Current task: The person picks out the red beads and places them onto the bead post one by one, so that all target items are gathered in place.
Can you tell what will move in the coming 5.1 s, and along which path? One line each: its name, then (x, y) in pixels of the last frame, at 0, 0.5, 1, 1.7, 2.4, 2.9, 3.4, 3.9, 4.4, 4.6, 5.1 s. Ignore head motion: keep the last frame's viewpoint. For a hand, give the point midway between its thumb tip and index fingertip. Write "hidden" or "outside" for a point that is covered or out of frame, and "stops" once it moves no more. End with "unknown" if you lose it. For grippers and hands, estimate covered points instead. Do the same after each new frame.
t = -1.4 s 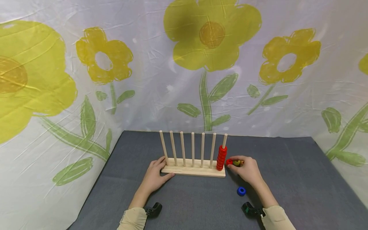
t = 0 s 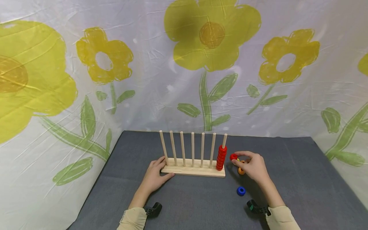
red wooden bead: (233, 157) (234, 155) (236, 153) (236, 151) (235, 149) (236, 146) (236, 145) (236, 143) stops
right hand: (228, 157) (228, 155) (230, 153) (231, 152) (230, 149) (231, 147) (231, 145) (230, 144) (230, 142) stops

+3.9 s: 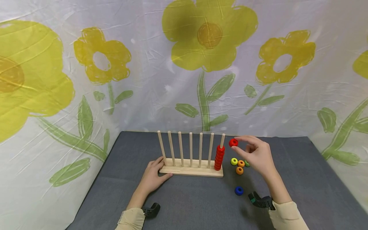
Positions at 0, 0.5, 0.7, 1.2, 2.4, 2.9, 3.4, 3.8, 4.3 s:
red wooden bead: (233, 142) (233, 141) (233, 141) (232, 140) (231, 136) (230, 135) (227, 134) (224, 133) (224, 136)
right hand: (228, 144) (228, 142) (228, 142) (227, 141) (225, 138) (224, 136) (222, 135) (219, 134) (218, 136)

